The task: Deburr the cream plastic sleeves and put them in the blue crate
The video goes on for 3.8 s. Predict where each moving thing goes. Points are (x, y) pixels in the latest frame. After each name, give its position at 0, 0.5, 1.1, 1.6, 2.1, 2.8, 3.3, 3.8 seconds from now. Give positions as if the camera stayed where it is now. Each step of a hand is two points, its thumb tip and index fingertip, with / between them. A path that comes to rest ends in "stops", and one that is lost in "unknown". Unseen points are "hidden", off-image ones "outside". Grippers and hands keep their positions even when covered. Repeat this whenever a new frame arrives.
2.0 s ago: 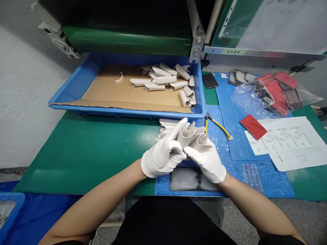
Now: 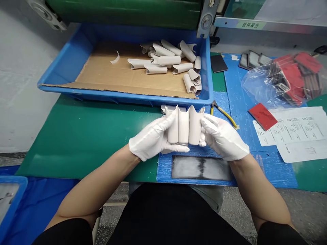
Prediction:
cream plastic sleeve: (195, 126) (196, 124) (197, 125) (198, 124) (199, 124) outside hidden hidden
cream plastic sleeve: (183, 127) (184, 124) (186, 124) (186, 123) (184, 122) (164, 115) (183, 126) (205, 138)
cream plastic sleeve: (173, 126) (173, 124) (173, 124) (174, 123) (170, 124) (152, 124) (169, 130) (191, 137)
left hand: (179, 109)/(190, 114) (172, 103)/(190, 108) (169, 105)/(191, 109) (173, 106)/(192, 109) (192, 135)/(185, 119) (184, 125)/(174, 110) unknown
right hand: (199, 120)/(197, 124) (199, 125)/(201, 125) (205, 114)/(204, 125) (203, 116)/(200, 123) (190, 132)/(192, 121) outside (267, 200)/(265, 193) outside

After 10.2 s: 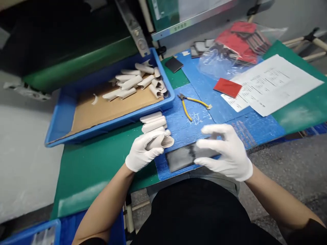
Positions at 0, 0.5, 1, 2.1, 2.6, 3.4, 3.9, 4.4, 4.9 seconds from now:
cream plastic sleeve: (161, 142) (158, 140) (163, 147) (159, 146) (159, 141) (164, 146) (161, 129) (155, 133) (155, 131)
left hand: (165, 150)/(166, 133) (159, 146)/(164, 135) (164, 153)/(169, 141) (161, 154)/(161, 127) (154, 143)/(162, 132) (166, 144)/(173, 144) (157, 133)/(158, 123) (157, 136)/(142, 129) (155, 135)/(142, 128)
right hand: (196, 158)/(198, 145) (148, 145)/(138, 133) (150, 154)/(144, 138) (155, 147)/(157, 145) (156, 142)/(157, 132) (164, 145)/(163, 142) (155, 134)/(156, 119) (156, 137)/(153, 120) (157, 137)/(153, 120)

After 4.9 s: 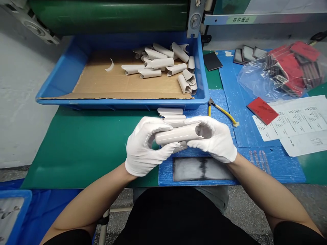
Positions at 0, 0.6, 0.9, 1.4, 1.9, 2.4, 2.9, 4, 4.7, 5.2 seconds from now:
cream plastic sleeve: (178, 134) (168, 116) (161, 114) (178, 113) (170, 111) stops
yellow-handled cutters: (217, 110) (217, 110) (219, 114) (225, 109) (249, 93) (256, 88) (281, 78) (202, 127) (193, 129) (191, 133)
pair of cream plastic sleeves: (186, 81) (186, 81) (186, 81) (186, 81) (186, 81) (176, 73) (162, 63) (159, 125) (166, 130) (158, 123)
left hand: (180, 141)/(172, 130) (166, 119)/(166, 113) (164, 119)/(159, 109) (181, 116)/(179, 115) (185, 81)/(175, 87) unknown
right hand: (183, 145)/(184, 123) (209, 106)/(221, 93) (201, 126)/(217, 110) (216, 117)/(217, 109) (225, 107)/(227, 101) (230, 100)/(231, 94) (240, 92)/(244, 81) (199, 124)/(190, 105) (196, 126)/(185, 108) (191, 127)/(181, 108)

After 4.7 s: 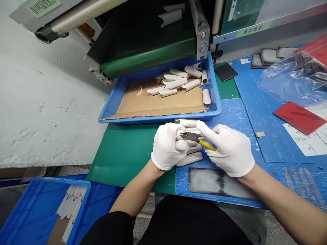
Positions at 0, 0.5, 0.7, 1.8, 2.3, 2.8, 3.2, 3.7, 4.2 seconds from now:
yellow-handled cutters: (201, 141) (200, 143) (200, 144) (236, 112) (239, 116) stops
pair of cream plastic sleeves: (181, 140) (174, 134) (177, 135) (171, 139) (162, 142) (196, 132) (199, 130) (198, 131) (198, 137)
left hand: (191, 138)/(183, 133) (179, 131)/(176, 126) (181, 133)/(178, 128) (184, 137)/(175, 131) (175, 153)/(164, 142) unknown
right hand: (209, 137)/(196, 121) (204, 138)/(192, 121) (204, 138)/(192, 122) (234, 116)/(242, 113) (236, 103)/(251, 95) (196, 141)/(197, 145) (200, 136)/(205, 130) (207, 133)/(201, 131) (200, 143)/(200, 138)

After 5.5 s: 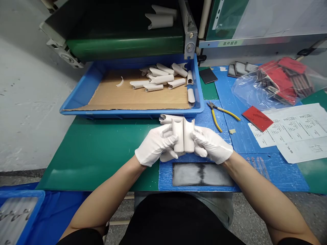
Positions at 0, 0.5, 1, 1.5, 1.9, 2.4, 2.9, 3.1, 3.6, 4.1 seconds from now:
pair of cream plastic sleeves: (183, 135) (183, 130) (184, 130) (185, 132) (185, 137) (181, 143) (179, 146) (178, 146) (183, 146) (189, 142)
left hand: (181, 136)/(184, 125) (178, 129)/(178, 116) (184, 136)/(180, 120) (183, 142)/(180, 116) (183, 146)/(187, 128) unknown
right hand: (189, 131)/(190, 139) (192, 128)/(193, 135) (183, 135)/(184, 128) (186, 139)/(186, 115) (187, 143)/(186, 115) (186, 149)/(186, 120) (186, 149)/(174, 127) (186, 149)/(172, 129) (185, 147)/(170, 130) (189, 148)/(183, 126)

